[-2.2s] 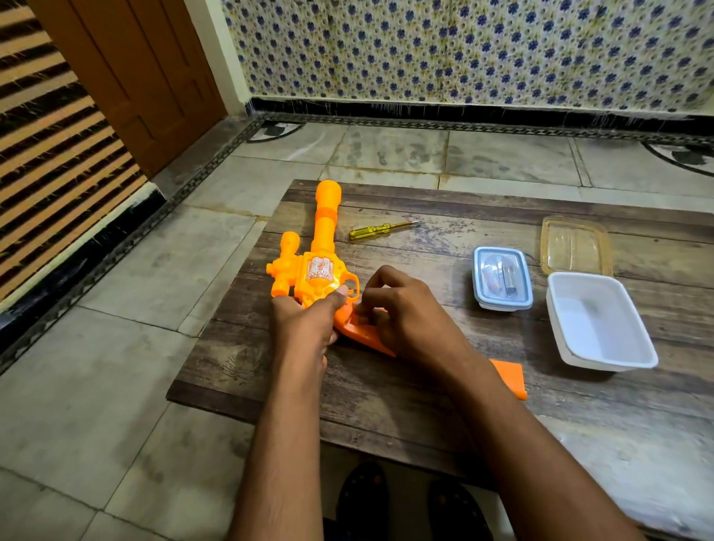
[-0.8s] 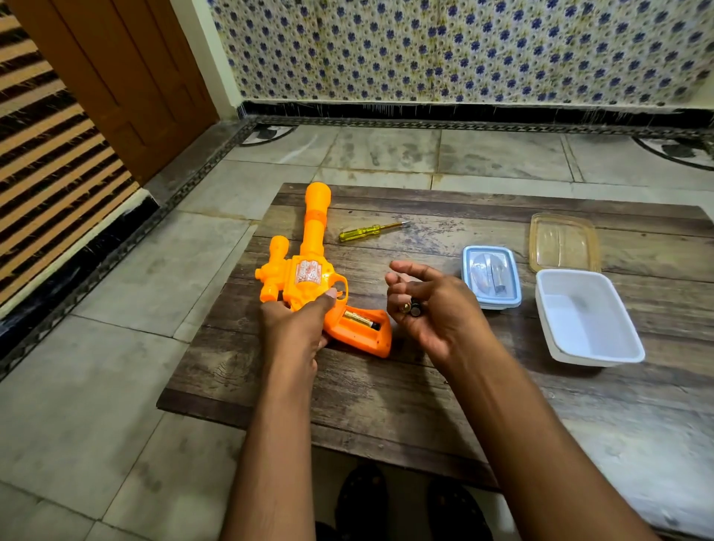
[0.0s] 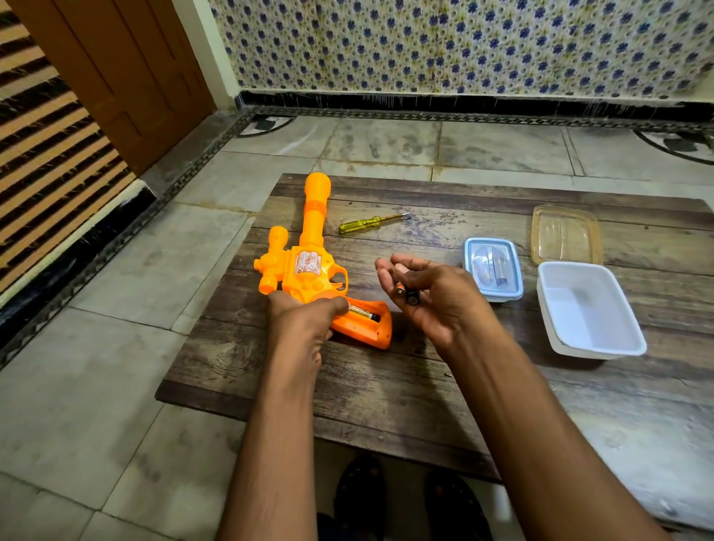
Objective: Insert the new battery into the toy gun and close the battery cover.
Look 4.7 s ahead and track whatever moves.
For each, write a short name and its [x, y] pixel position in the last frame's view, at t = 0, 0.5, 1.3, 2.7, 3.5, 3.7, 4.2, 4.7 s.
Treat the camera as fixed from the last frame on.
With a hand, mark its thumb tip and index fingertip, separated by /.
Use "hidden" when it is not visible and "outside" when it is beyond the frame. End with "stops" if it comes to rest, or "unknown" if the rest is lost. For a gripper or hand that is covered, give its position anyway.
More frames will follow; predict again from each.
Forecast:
AA battery: [364, 312] [365, 312] [362, 310] hidden [353, 298] stops
AA battery: [399, 290] [414, 290] [406, 263] [346, 292] [352, 286] [350, 288] [357, 287] [359, 287]
AA battery: [412, 297] [429, 295] [426, 297] hidden hidden hidden [424, 288] [421, 274]
left hand: [349, 299]/[309, 278] [350, 297]/[308, 271] [332, 286]/[309, 278] [326, 275]/[310, 273] stops
right hand: [394, 286]/[384, 260] [406, 279]/[389, 256] [399, 268]/[389, 251] [350, 311]/[347, 303] [361, 278]/[369, 283] [360, 279]/[366, 282] [409, 288]/[394, 258] [413, 275]/[395, 241]

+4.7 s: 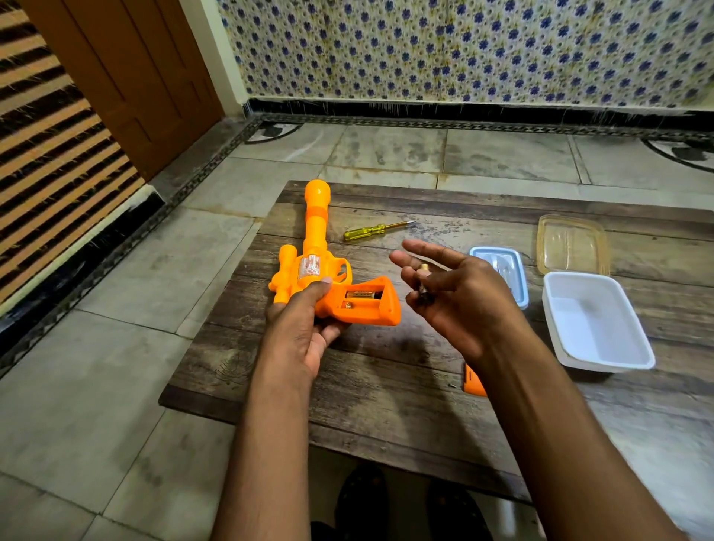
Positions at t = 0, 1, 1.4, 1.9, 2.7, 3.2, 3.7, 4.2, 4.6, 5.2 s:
orange toy gun: [311, 270] [311, 270] [310, 269] [315, 271] [315, 273] [323, 283] [323, 280] stops
AA battery: [363, 294] [354, 295] [354, 294] [366, 300] [364, 301] [380, 321] [378, 318] [378, 317] [380, 316] hidden
AA battery: [425, 283] [355, 304] [354, 302] [364, 310] [365, 311] [377, 330] [375, 327] [376, 325] [377, 326] hidden
orange battery cover: [474, 382] [474, 382] [474, 382] [474, 382] [474, 382] [474, 382] [486, 388] [483, 382] [467, 348] [386, 319]
left hand: [330, 279]/[312, 279] [330, 280]/[312, 282] [330, 279]/[311, 279] [336, 283]/[317, 280] [339, 285]/[314, 284] [349, 296]/[316, 286] [348, 293]/[316, 285] stops
right hand: [417, 284]/[400, 250] [355, 297]/[359, 299] [367, 292]/[367, 278] [375, 310]/[383, 287] [374, 301]/[386, 283] [498, 367]/[470, 338] [501, 379]/[489, 367] [488, 386]/[479, 358] [478, 346]/[453, 333] [381, 321]/[376, 291]

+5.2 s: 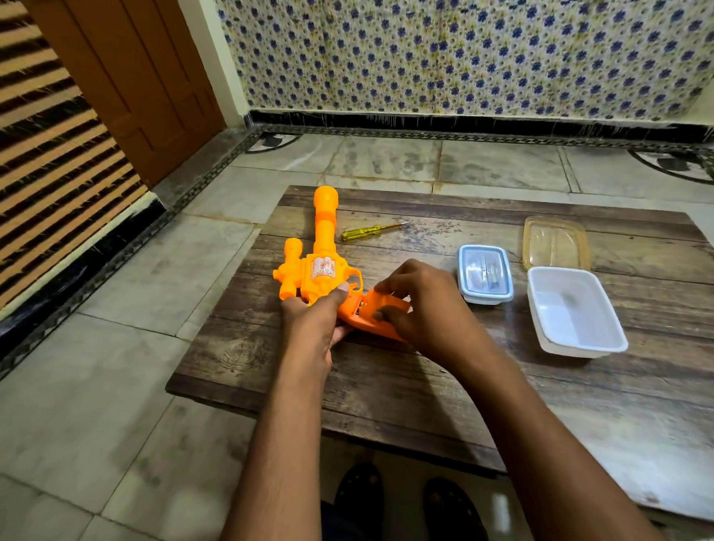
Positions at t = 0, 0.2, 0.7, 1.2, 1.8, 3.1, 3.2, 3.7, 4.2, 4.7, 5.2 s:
orange battery cover: [380, 308] [376, 309] [383, 312] [367, 326] [372, 313] [371, 305] [370, 305] [378, 315] [388, 317] [387, 314] [381, 319]
left hand: [347, 283]/[315, 275] [346, 283]/[314, 275] [346, 283]/[317, 276] [345, 283]/[319, 276] [344, 281]/[318, 274] [357, 296]/[341, 287] [356, 299]/[342, 287] [364, 305]/[335, 287] [377, 307]/[341, 293] [373, 305]/[340, 292] [368, 299]/[343, 292]
right hand: [376, 310]/[372, 283] [373, 308]/[369, 296] [368, 327]/[362, 298] [356, 329]/[358, 313] [360, 329]/[363, 303] [363, 317]/[376, 290] [362, 319]/[375, 291] [433, 324]/[423, 328] [439, 373]/[445, 363] [432, 337]/[428, 343] [383, 300]/[375, 301]

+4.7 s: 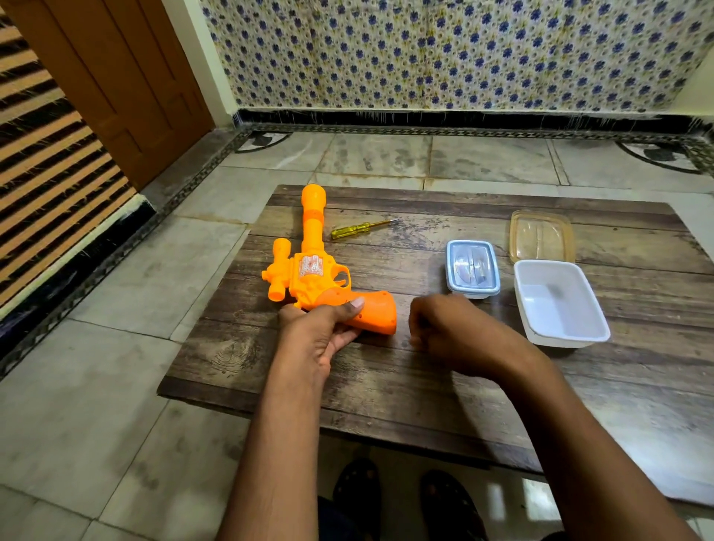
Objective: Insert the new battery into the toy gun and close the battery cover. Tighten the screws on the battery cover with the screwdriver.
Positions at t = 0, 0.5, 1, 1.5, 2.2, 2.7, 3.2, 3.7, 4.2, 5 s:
orange toy gun: [311, 270] [311, 270] [315, 268] [314, 268] [316, 269] [316, 268] [315, 267] [299, 263] [296, 260] [323, 266]
orange battery cover: [376, 311] [371, 316] [361, 310] [359, 310] [362, 308] [375, 316] [376, 317] [354, 309] [354, 303] [381, 316]
small screw: hidden hidden hidden hidden hidden [366, 313] [366, 312] [344, 314] [342, 307] [370, 320]
yellow screwdriver: [360, 228] [360, 228] [360, 228] [360, 228] [360, 228] [360, 228] [360, 228] [360, 228] [344, 236] [392, 254]
left hand: [363, 302]/[330, 291] [358, 297]/[333, 291] [359, 295]/[335, 289] [356, 295]/[332, 287] [357, 297]/[332, 287] [357, 297]/[334, 287] [356, 296]/[333, 287] [334, 289]/[309, 283] [328, 283]/[302, 283] [359, 291]/[334, 283]
right hand: [421, 332]/[417, 338] [371, 297]/[364, 298] [371, 309]/[366, 304] [371, 311]/[366, 308] [365, 321]/[368, 315] [369, 306]/[369, 306] [366, 308]/[370, 304] [377, 247]/[358, 241] [363, 232]/[351, 225] [389, 253]/[400, 237]

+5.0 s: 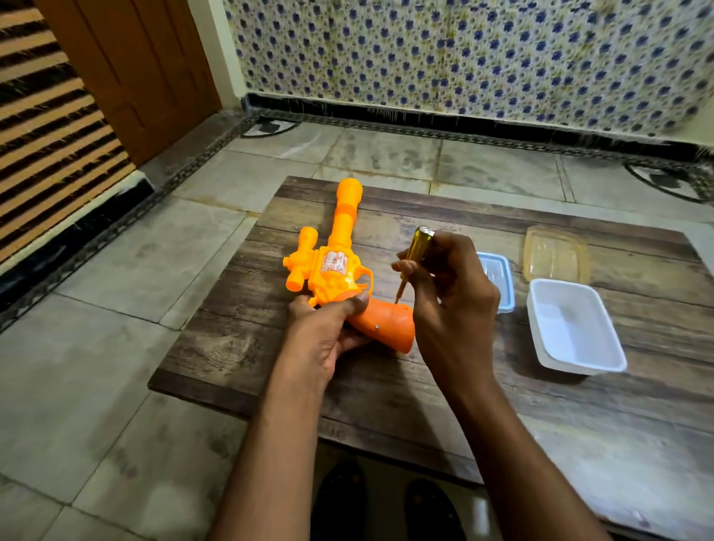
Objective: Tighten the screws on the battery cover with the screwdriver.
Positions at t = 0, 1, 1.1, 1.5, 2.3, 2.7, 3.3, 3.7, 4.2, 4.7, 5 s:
yellow screwdriver: [412, 262] [412, 274] [412, 275] [402, 278] [392, 286] [395, 287] stops
right hand: [410, 261]/[423, 245] [407, 273]/[434, 237] [405, 274]/[434, 237] [395, 278]/[420, 239] [383, 282]/[388, 252] [393, 274]/[393, 250] [388, 280]/[393, 252] [389, 272]/[393, 245] [386, 273]/[392, 252] [391, 274]/[395, 246] [391, 276]/[393, 252]

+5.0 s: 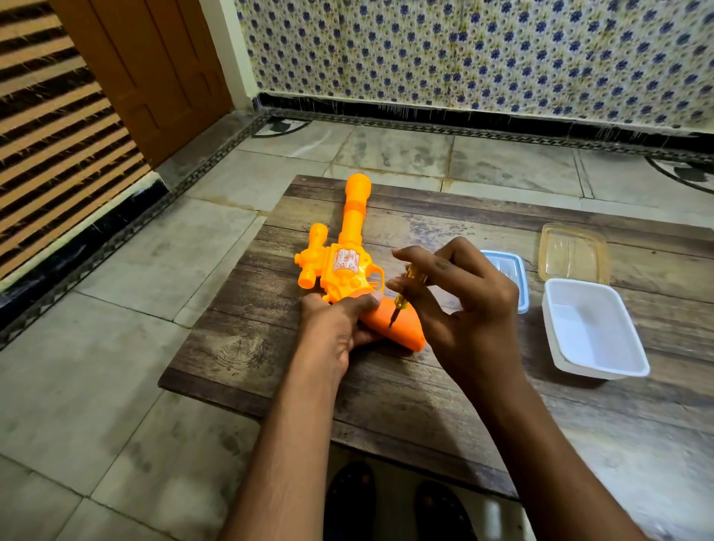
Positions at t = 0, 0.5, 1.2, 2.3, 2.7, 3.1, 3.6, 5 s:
yellow screwdriver: [406, 288] [408, 288] [409, 278] [417, 271] [422, 271] [424, 269] [424, 272] [407, 276]
left hand: [380, 298]/[357, 280] [380, 297]/[353, 278] [379, 282]/[358, 273] [389, 282]/[376, 273] [384, 281]/[370, 272] stops
right hand: [399, 277]/[401, 252] [400, 274]/[406, 241] [416, 267]/[411, 235] [419, 253]/[410, 237] [419, 253]/[421, 230] [408, 256]/[419, 231] [415, 254]/[420, 234] [405, 260]/[405, 238]

